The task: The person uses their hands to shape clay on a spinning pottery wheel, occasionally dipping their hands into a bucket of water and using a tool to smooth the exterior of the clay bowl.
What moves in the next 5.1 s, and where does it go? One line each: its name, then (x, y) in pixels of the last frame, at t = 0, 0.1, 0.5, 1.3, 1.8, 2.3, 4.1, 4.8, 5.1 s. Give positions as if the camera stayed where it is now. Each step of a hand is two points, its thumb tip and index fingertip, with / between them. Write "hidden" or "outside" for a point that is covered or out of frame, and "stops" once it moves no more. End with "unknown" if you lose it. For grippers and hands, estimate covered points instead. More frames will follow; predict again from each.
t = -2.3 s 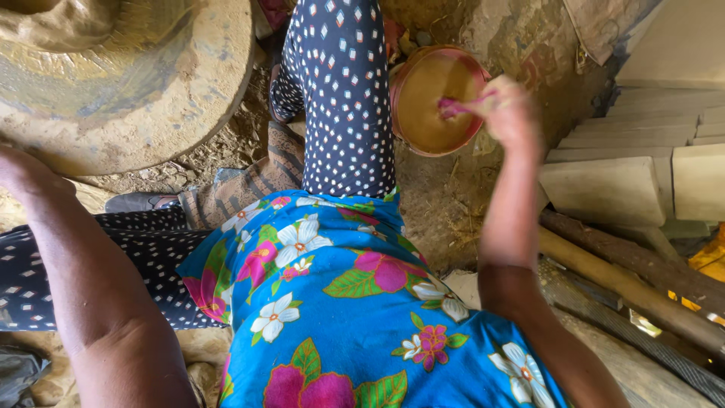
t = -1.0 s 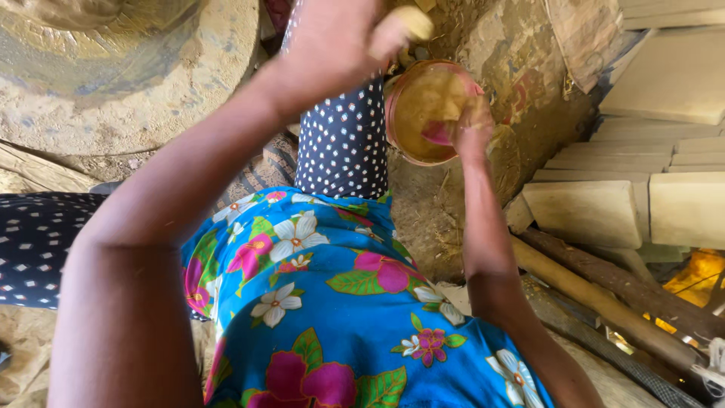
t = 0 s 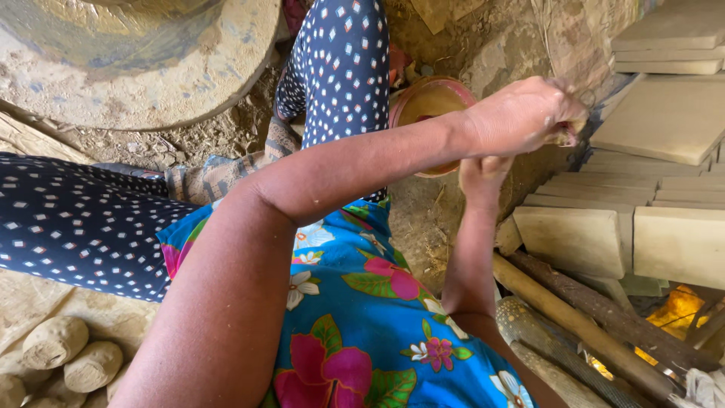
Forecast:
pink cloth strip: (566, 130) (578, 128) (594, 108) (628, 61) outside outside outside outside outside
round pottery wheel: (113, 28) (113, 28) (113, 28) (113, 28) (113, 28) outside outside outside outside
left hand: (563, 136)/(565, 130) (580, 137)/(577, 129) (694, 90)/(687, 84) (633, 64)/(623, 49) outside (23, 43)/(14, 58) outside outside outside
right hand: (472, 136)/(484, 121) (461, 137)/(477, 118) (413, 142)/(428, 121) (443, 167)/(457, 146) outside outside outside outside outside

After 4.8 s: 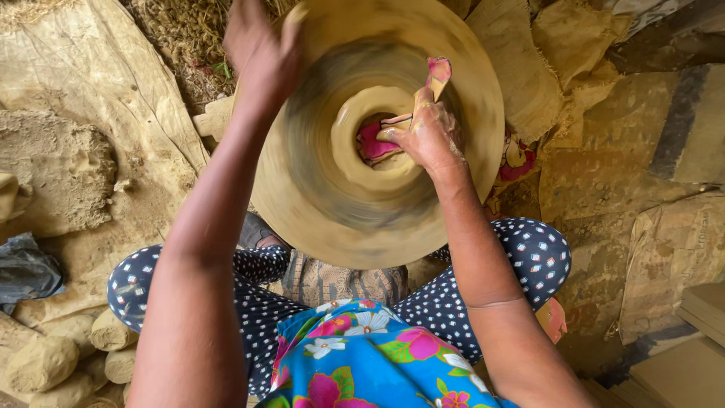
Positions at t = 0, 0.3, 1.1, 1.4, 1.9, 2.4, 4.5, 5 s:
left hand: (278, 35)/(233, 12) (288, 20)/(279, 33) (327, 1)/outside (275, 199)/(279, 191) outside (250, 171)/(225, 162) unknown
right hand: (381, 136)/(422, 92) (385, 133)/(421, 97) (386, 135)/(425, 92) (387, 129)/(421, 95) (384, 135)/(416, 101) (385, 132)/(422, 101) (389, 125)/(425, 89) (390, 119)/(419, 100)

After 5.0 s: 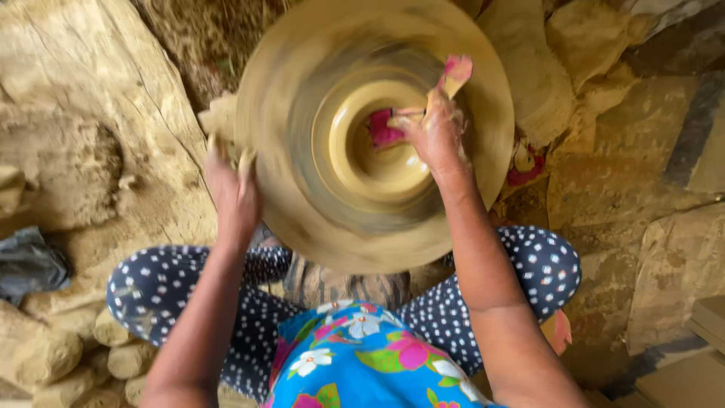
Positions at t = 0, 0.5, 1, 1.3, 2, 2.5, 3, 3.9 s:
left hand: (253, 155)/(221, 138) (278, 95)/(264, 87) (309, 36)/outside (275, 123)/(260, 106) (341, 272)/(334, 261) (344, 273)/(338, 250) (344, 280)/(334, 248) outside
right hand: (392, 119)/(422, 100) (395, 119)/(429, 101) (390, 126)/(429, 98) (392, 121)/(429, 103) (391, 119)/(430, 104) (393, 119)/(431, 104) (414, 109)/(438, 89) (414, 104)/(434, 88)

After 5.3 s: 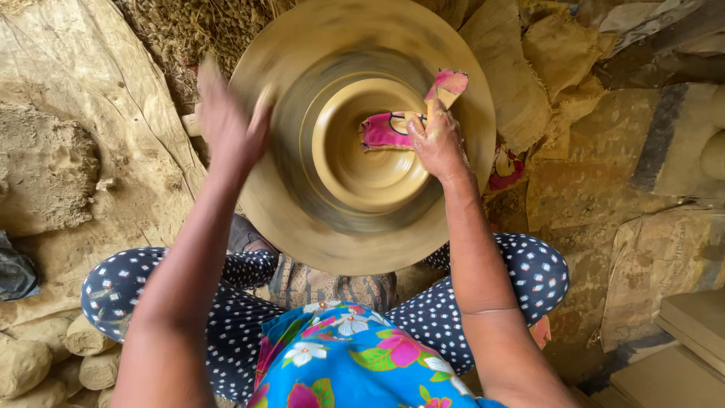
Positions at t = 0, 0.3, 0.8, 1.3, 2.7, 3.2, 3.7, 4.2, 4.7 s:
left hand: (272, 88)/(206, 57) (259, 85)/(240, 74) (294, 42)/(232, 0) (337, 290)/(343, 276) (263, 50)/(225, 20) (277, 210)/(267, 196) (287, 13)/(274, 4) (331, 282)/(324, 266) (325, 275)/(318, 262)
right hand: (408, 118)/(426, 105) (412, 116)/(429, 105) (412, 115)/(429, 104) (413, 115)/(427, 103) (414, 114)/(424, 119) (421, 112)/(424, 113) (417, 122)/(418, 119) (420, 118)/(418, 109) (426, 120)/(426, 124)

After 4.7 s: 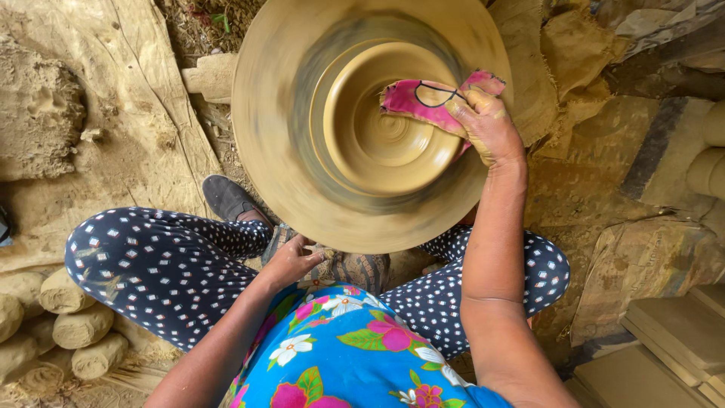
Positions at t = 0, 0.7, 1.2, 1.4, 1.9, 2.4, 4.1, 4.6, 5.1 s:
pink cloth strip: (431, 100) (433, 103) (432, 110) (425, 117) (436, 103) (438, 99) (429, 85) (436, 83) (434, 91)
round pottery wheel: (373, 113) (376, 112) (372, 116) (366, 122) (377, 109) (379, 108) (378, 107) (377, 99) (378, 101)
wet clay bowl: (395, 118) (396, 114) (392, 118) (388, 128) (395, 112) (399, 109) (398, 110) (401, 99) (394, 103)
left hand: (322, 253)/(315, 239) (325, 257)/(313, 238) (225, 108)/(191, 88) (272, 3)/outside (322, 253)/(318, 234) (320, 249)/(315, 231) (231, 36)/(196, 3) (299, 196)/(284, 181) outside
right hand: (450, 101)/(449, 106) (449, 108)/(449, 105) (446, 118)/(445, 104) (441, 123)/(440, 112) (452, 109)/(452, 109) (454, 110)/(453, 101) (415, 89)/(457, 71) (420, 91)/(469, 62) (416, 94)/(462, 69)

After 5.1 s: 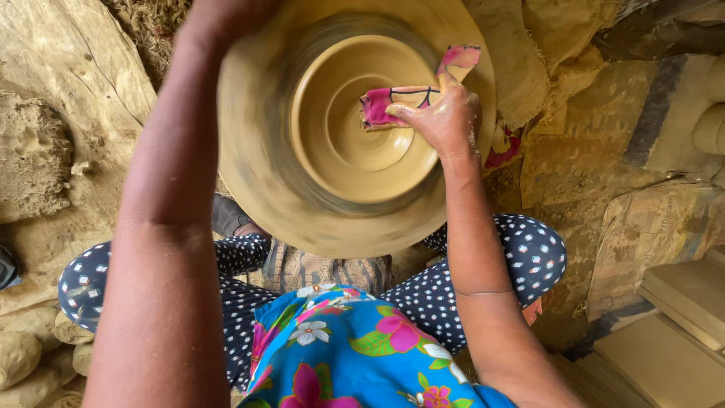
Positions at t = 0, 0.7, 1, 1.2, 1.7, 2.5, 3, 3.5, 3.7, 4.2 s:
pink cloth strip: (408, 102) (409, 105) (410, 101) (412, 106) (410, 97) (410, 101) (412, 95) (412, 98) (416, 89) (410, 91)
wet clay bowl: (369, 118) (371, 119) (370, 115) (372, 117) (372, 114) (370, 118) (369, 108) (369, 111) (371, 103) (367, 108)
left hand: outside (261, 6)/outside (299, 229)/(294, 216) (328, 272)/(327, 256) (313, 282)/(321, 258) unknown
right hand: (390, 107)/(434, 78) (391, 109)/(433, 89) (393, 107)/(431, 93) (402, 112)/(417, 93) (410, 109)/(411, 86) (407, 111)/(410, 85) (408, 113)/(410, 87) (406, 113)/(411, 87) (409, 106)/(414, 77) (416, 95)/(412, 75)

